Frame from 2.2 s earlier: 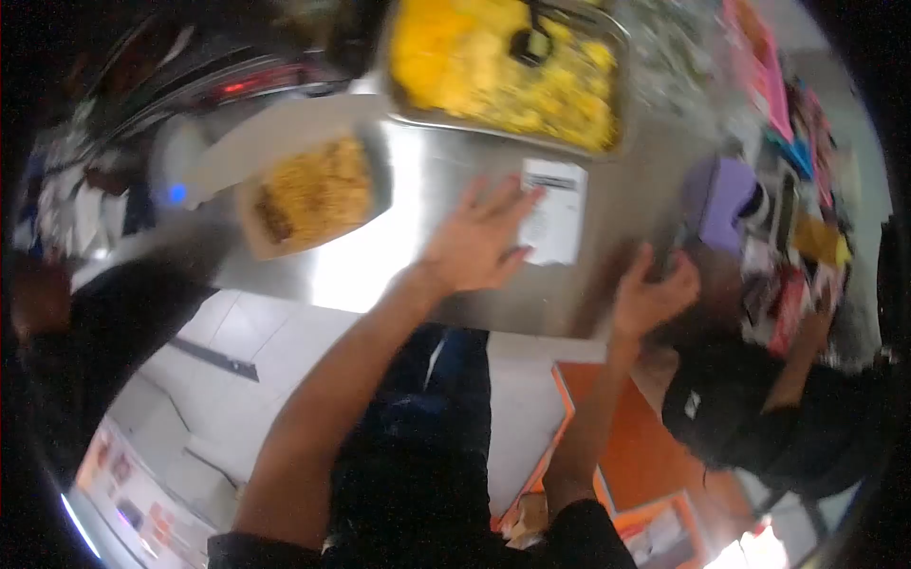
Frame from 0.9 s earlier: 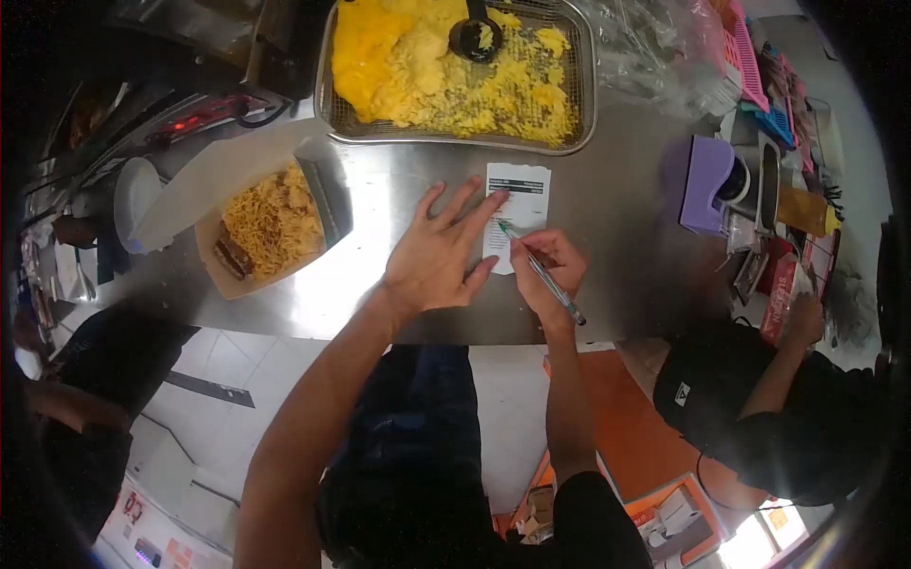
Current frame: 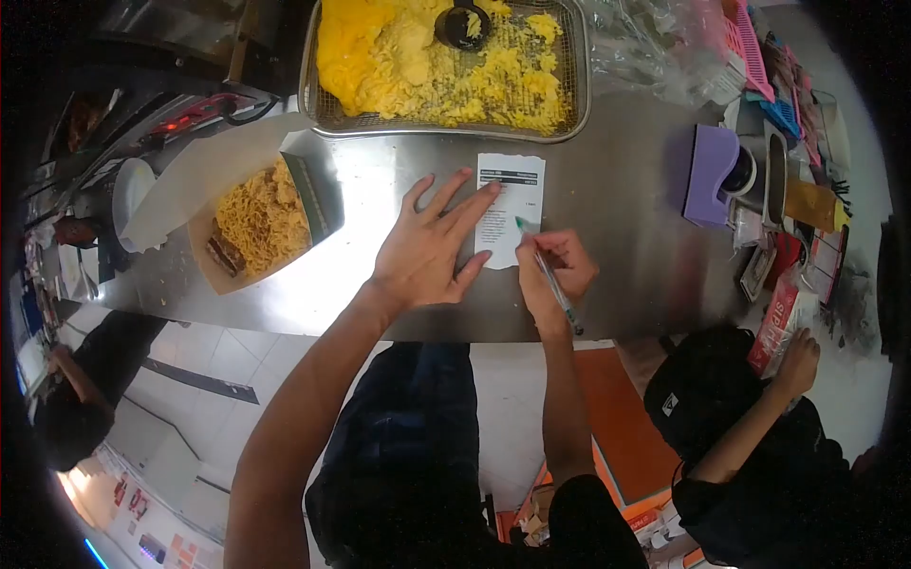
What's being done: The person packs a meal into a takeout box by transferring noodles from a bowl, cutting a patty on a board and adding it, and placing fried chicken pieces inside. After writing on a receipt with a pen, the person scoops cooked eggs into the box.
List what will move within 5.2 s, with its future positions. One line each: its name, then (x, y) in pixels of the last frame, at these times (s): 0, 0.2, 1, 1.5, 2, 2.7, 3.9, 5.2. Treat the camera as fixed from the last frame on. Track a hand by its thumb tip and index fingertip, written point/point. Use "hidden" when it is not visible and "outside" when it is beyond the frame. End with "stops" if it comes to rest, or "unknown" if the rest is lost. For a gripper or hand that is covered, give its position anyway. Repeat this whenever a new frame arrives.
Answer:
clear pen with green tip: (549, 277) (538, 287) (535, 298) (554, 275) (532, 253) (517, 231) (535, 233) (532, 233)
right hand: (518, 237)/(529, 240) (507, 247)/(517, 249) (507, 259)/(517, 261) (542, 246)/(558, 239) (551, 243)/(553, 215) (510, 261)/(514, 242) (531, 240)/(542, 224) (531, 244)/(541, 227)

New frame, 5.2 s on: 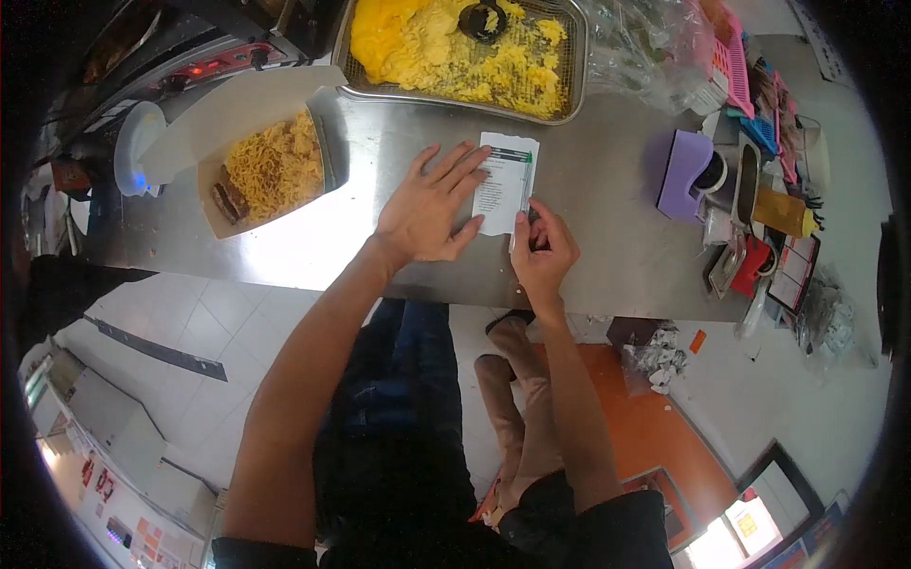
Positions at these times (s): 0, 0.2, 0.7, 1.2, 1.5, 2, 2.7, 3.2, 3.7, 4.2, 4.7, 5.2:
black plastic scoop: (483, 18) (483, 18) (483, 18) (483, 18) (483, 18) (476, 17) (452, 32) (443, 86) (465, 64) stops
left hand: (476, 216)/(483, 170) (476, 216)/(484, 170) (480, 217)/(487, 167) (462, 201)/(455, 194) (439, 247)/(447, 220) (441, 234)/(446, 214) (420, 84)/(440, 102) (421, 85)/(439, 101) (396, 83)/(418, 95) (313, 324)/(326, 312) (243, 367)/(262, 385) (246, 368)/(242, 395)
right hand: (521, 213)/(531, 199) (521, 213)/(532, 199) (531, 212)/(538, 202) (561, 209)/(553, 222) (562, 206)/(555, 223) outside (472, 44)/(473, 42) (478, 88)/(482, 89) (488, 75)/(486, 72) (538, 318)/(536, 293) (504, 419)/(480, 413) (370, 407)/(361, 367)

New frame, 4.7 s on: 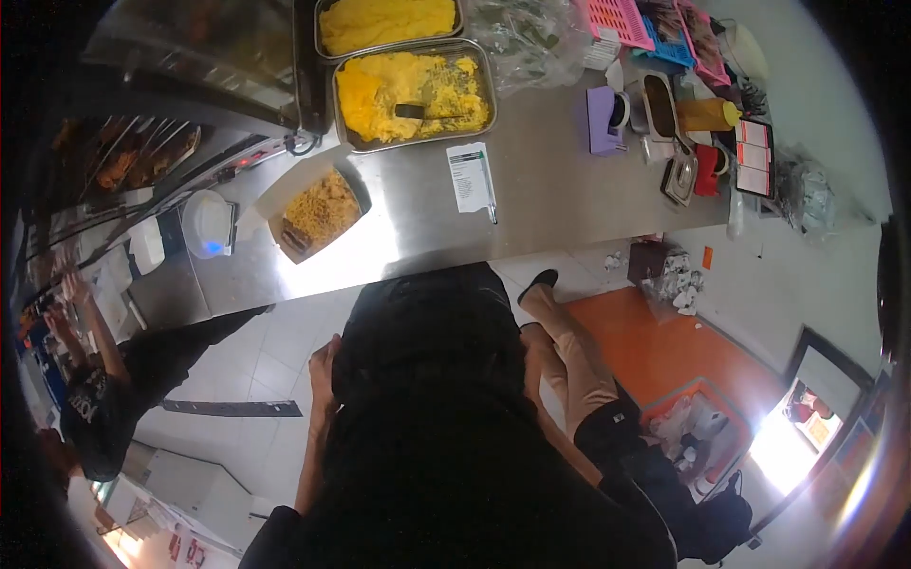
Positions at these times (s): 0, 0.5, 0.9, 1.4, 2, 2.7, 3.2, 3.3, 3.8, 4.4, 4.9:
left hand: (334, 332)/(347, 347) (337, 329)/(336, 352) (338, 340)/(347, 353) (336, 342)/(342, 356) (323, 293)/(329, 293) (298, 276)/(325, 279) (309, 262)/(324, 283) (314, 266)/(319, 291) (322, 264)/(308, 300) (326, 272)/(302, 300) (324, 274)/(307, 300)
right hand: (521, 335)/(505, 338) (418, 317)/(408, 297) (408, 337)/(380, 327) (438, 332)/(430, 322) (510, 265)/(518, 267) (553, 173)/(551, 196) stops

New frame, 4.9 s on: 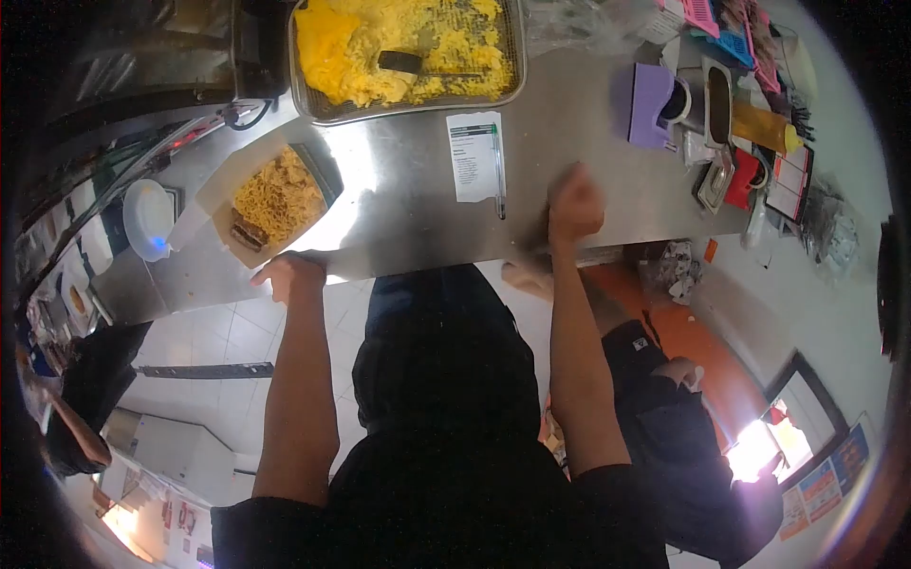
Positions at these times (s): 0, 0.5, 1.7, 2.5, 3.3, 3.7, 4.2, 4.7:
black plastic scoop: (414, 67) (414, 67) (394, 80) (439, 68) (484, 83) (472, 91) (478, 98) (410, 179)
cardboard takeout box of noodles: (276, 201) (276, 201) (276, 201) (276, 201) (275, 195) (285, 208) (307, 211) (351, 177)
left hand: (292, 254)/(274, 281) (270, 255)/(284, 275) (353, 108)/(369, 102) (361, 131)/(374, 131) (222, 231)/(224, 217) (232, 248)/(236, 228) (243, 244)/(249, 224) (274, 203)/(278, 184)
right hand: (582, 162)/(576, 192) (580, 163)/(576, 191) (419, 86)/(409, 80) (460, 58)/(448, 63) (508, 92)/(498, 111) (491, 107)/(478, 110) (490, 119)/(482, 121) (434, 207)/(434, 198)

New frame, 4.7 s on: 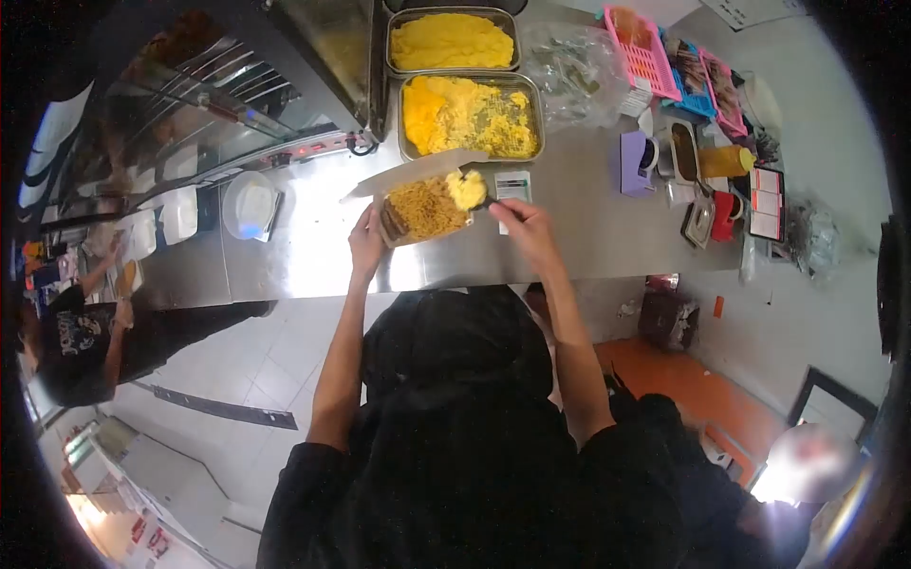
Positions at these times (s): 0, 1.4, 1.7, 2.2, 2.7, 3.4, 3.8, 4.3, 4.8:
black plastic scoop: (475, 195) (426, 237) (407, 233) (418, 236) (423, 236) (427, 216) (485, 216) (529, 115) (448, 93)
cardboard takeout box of noodles: (426, 208) (426, 207) (426, 206) (426, 209) (426, 208) (425, 205) (400, 216) stops
left hand: (373, 208)/(375, 200) (386, 234)/(384, 224) (389, 236)/(386, 227) (388, 236)/(397, 229) (383, 233)/(395, 230) (386, 234)/(387, 230) (366, 241)/(363, 240) (461, 184)/(460, 185) (470, 154)/(476, 159)
right hand: (492, 205)/(490, 206) (445, 247)/(441, 240) (427, 242)/(426, 240) (436, 250)/(430, 246) (448, 251)/(437, 243) (439, 232)/(438, 224) (504, 219)/(497, 224) (543, 121)/(536, 127) (466, 107)/(464, 107)

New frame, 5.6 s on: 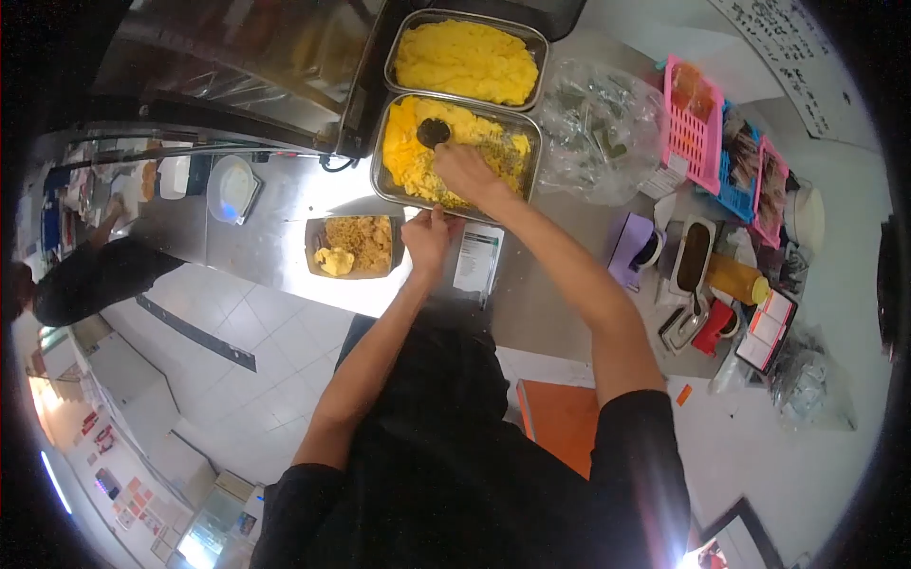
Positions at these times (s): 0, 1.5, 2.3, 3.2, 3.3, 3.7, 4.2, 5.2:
black plastic scoop: (436, 138) (491, 178) (481, 182) (516, 162) (516, 162) (511, 171) (501, 179) (475, 219)
left hand: (440, 200)/(448, 208) (438, 205)/(448, 207) (435, 204)/(452, 209) (445, 209)/(460, 215) (444, 209)/(459, 215) (438, 212)/(452, 215) (428, 234)/(440, 233) (357, 288)/(362, 289)
right hand: (450, 158)/(454, 158) (508, 186)/(509, 187) (498, 183)/(494, 177) (531, 173)/(521, 166) (532, 175)/(522, 168) (523, 178)/(518, 171) (514, 186)/(509, 179) (489, 229)/(484, 225)

